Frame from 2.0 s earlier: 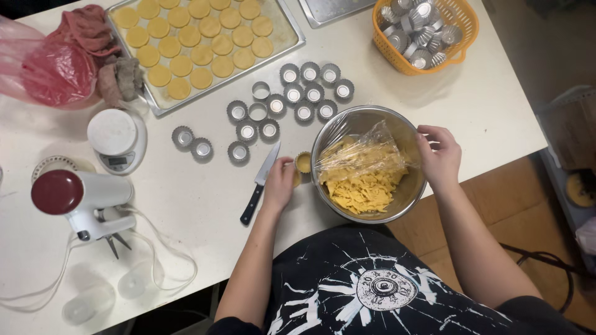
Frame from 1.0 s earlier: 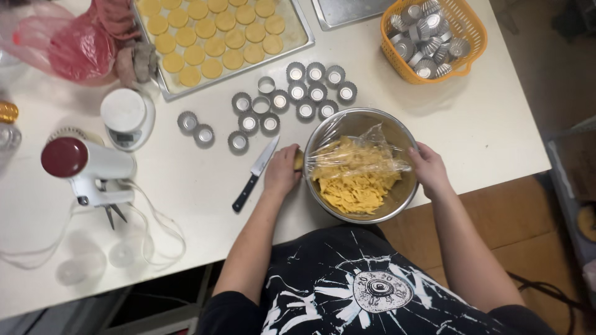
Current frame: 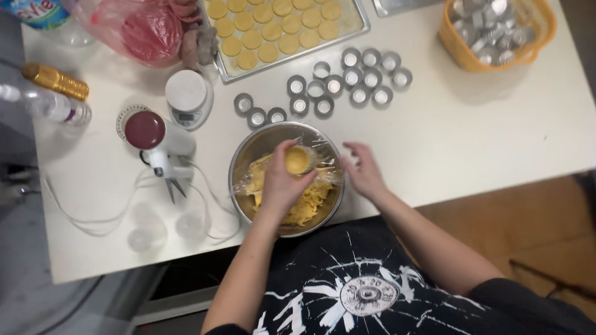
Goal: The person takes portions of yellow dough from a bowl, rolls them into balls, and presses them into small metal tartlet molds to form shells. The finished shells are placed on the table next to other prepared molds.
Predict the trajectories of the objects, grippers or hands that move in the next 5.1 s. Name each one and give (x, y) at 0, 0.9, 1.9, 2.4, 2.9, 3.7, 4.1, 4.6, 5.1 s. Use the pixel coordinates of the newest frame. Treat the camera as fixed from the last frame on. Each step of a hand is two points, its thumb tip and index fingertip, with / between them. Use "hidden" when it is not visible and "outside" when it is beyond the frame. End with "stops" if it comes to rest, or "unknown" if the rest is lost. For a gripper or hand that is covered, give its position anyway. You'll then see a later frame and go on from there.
stack of dough-lined tartlet molds: (298, 160) (357, 170) (374, 155) (379, 159) (382, 159) (380, 158) (381, 156) (380, 160) (387, 156)
left hand: (317, 171)/(294, 142) (366, 192)/(356, 152) (381, 179)/(369, 138) (376, 179)/(372, 144) (378, 183)/(374, 143) (379, 181)/(375, 142) (382, 177)/(376, 141) (377, 181)/(375, 146) (358, 174)/(351, 148)
right hand: (341, 155)/(345, 140) (369, 156)/(343, 158) (391, 138)/(347, 148) (388, 137)/(351, 148) (388, 135)/(349, 150) (387, 142)/(349, 154) (390, 143)/(353, 153) (389, 142)/(350, 152) (379, 158)/(379, 152)

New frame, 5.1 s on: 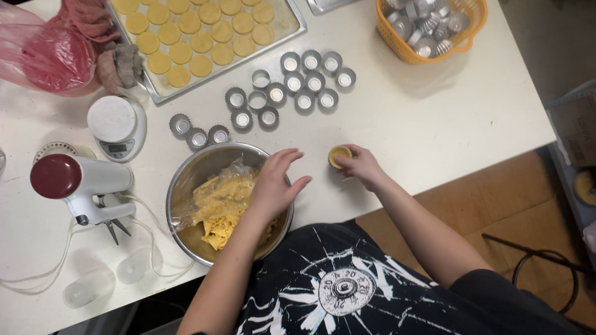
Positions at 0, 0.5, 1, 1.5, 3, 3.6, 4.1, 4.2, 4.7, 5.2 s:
steel mixing bowl of yellow dough: (229, 205) (229, 205) (218, 204) (212, 196) stops
stack of dough-lined tartlet molds: (340, 157) (334, 138) (335, 148) stops
clear plastic wrap: (219, 194) (231, 188) (224, 180) (183, 167) (163, 182) stops
portion of yellow dough: hidden hidden hidden hidden hidden hidden (248, 187) (249, 192) (249, 179) (222, 198)
left hand: (309, 181)/(300, 155) (240, 212)/(228, 174) (221, 184)/(221, 170) (197, 191)/(187, 173) (229, 183)/(243, 171) (212, 182)/(230, 164) (241, 170)/(239, 157) (233, 170)/(248, 161) (207, 170)/(231, 154) (197, 178)/(212, 175)
right hand: (336, 158)/(337, 151) (338, 128)/(345, 118) (273, 197)/(284, 184) (254, 214)/(253, 199) (216, 216)/(208, 185) (250, 153)/(245, 182) (251, 167)/(255, 138) (244, 178)/(236, 147) (237, 178)/(224, 160) (232, 152)/(225, 138)

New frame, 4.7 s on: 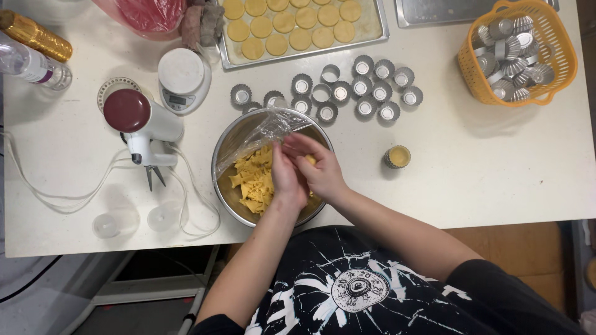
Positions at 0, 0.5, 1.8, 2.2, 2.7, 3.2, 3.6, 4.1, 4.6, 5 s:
portion of yellow dough: (308, 161) (278, 172) hidden hidden hidden (305, 175) (311, 173) (318, 170) (325, 165) (372, 154)
left hand: (272, 142)/(296, 133) (263, 145)/(274, 147) (260, 154)/(282, 158) (256, 164)/(293, 156) (270, 152)/(292, 145) (276, 152)/(304, 138) (269, 146)/(280, 115) (291, 147)/(286, 109) (316, 127)/(315, 112) (329, 105)/(332, 101)
right hand: (300, 157)/(292, 137) (311, 130)/(302, 115) (293, 189)/(289, 145) (278, 185)/(270, 173) (292, 175)/(278, 155) (314, 161)/(286, 116) (317, 177)/(289, 115) (354, 136)/(298, 118) (327, 157)/(315, 155) (378, 148)/(372, 140)

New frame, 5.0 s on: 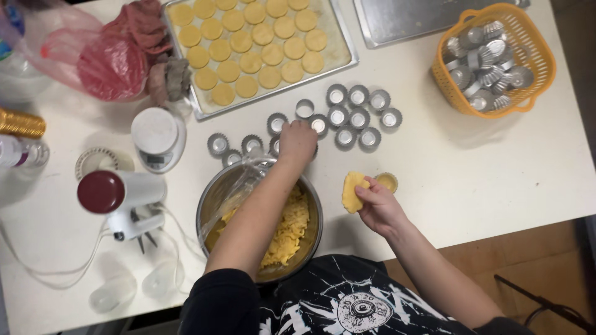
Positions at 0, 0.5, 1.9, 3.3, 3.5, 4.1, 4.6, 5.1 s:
portion of yellow dough: (354, 192) (357, 192) (265, 230) (268, 232) (267, 225) stops
small fluted metal tartlet mold: (312, 149) (329, 158) (266, 231) (270, 230) (269, 224) stops
left hand: (305, 145)/(308, 140) (322, 155)/(314, 153) (259, 232)/(267, 223) (261, 232)/(262, 230) (261, 228)/(265, 222) (258, 228)/(262, 218) (263, 229)/(267, 223) (261, 229)/(262, 220)
right hand: (359, 186)/(352, 177) (353, 194)/(355, 175) (270, 241)/(269, 232) (270, 236)/(259, 223) (271, 228)/(263, 218) (271, 225)/(266, 217) (272, 226)/(267, 221) (271, 230)/(269, 228)

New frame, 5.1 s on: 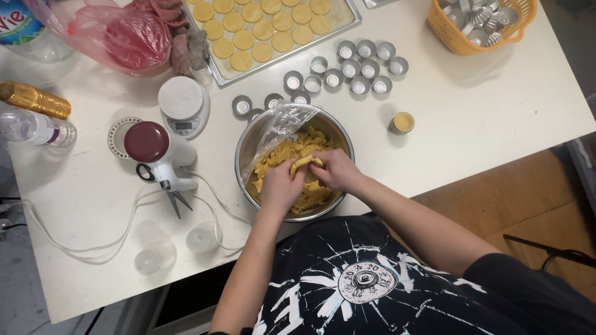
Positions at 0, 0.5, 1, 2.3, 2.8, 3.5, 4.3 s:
small fluted metal tartlet mold: (306, 166) (306, 163) (304, 160) (296, 160) (307, 161) stops
left hand: (302, 167)/(301, 161) (302, 164)/(303, 161) (302, 162)/(302, 160) (295, 157)/(293, 147) (305, 162)/(307, 159) (305, 166)/(305, 156) (303, 163)/(303, 151)
right hand: (309, 170)/(306, 171) (310, 164)/(305, 158) (313, 165)/(310, 159) (315, 164)/(310, 159) (311, 159)/(309, 151) (310, 165)/(305, 162) (313, 162)/(302, 153)

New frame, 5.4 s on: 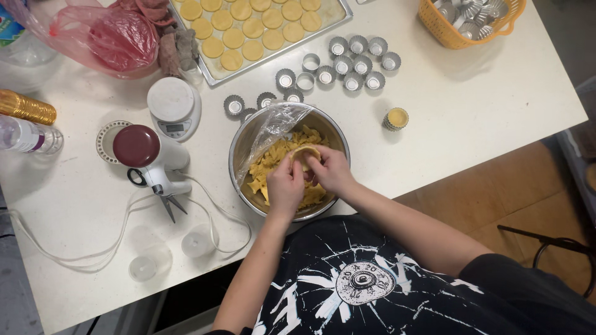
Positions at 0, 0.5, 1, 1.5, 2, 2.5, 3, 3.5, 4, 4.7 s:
right hand: (310, 155)/(303, 150) (310, 165)/(305, 162) (309, 164)/(301, 159) (310, 155)/(304, 152) (309, 163)/(304, 160) (311, 158)/(304, 147) stops

